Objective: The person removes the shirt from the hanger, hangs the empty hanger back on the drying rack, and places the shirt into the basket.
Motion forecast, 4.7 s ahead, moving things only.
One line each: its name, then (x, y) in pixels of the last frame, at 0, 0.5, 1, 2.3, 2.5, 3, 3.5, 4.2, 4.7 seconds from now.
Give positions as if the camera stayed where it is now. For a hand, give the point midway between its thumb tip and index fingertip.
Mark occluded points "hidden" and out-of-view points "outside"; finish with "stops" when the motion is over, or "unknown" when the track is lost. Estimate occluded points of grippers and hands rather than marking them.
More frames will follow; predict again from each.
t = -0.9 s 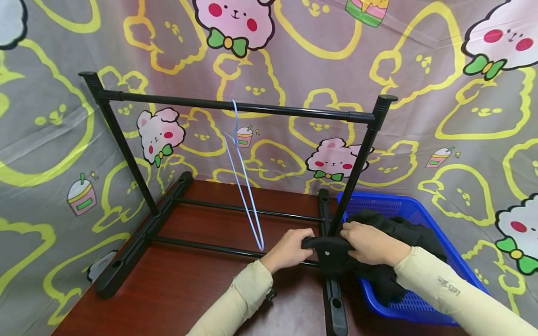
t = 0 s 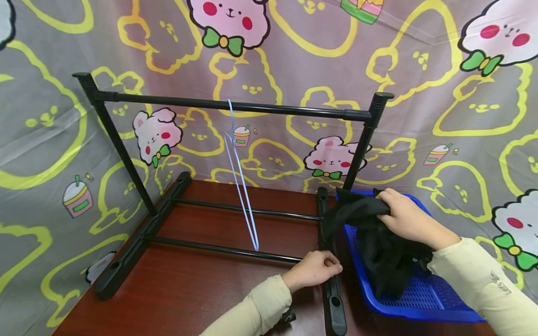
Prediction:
black shirt: (384, 241) (393, 234) (395, 237) (389, 248) (389, 250) (383, 254) (384, 256) (379, 256) (378, 256)
left hand: (341, 268) (358, 272) (358, 270) (346, 261) stops
right hand: (376, 210) (395, 199) (402, 204) (392, 228) (390, 233) (376, 241) (377, 237) (371, 238) (374, 242)

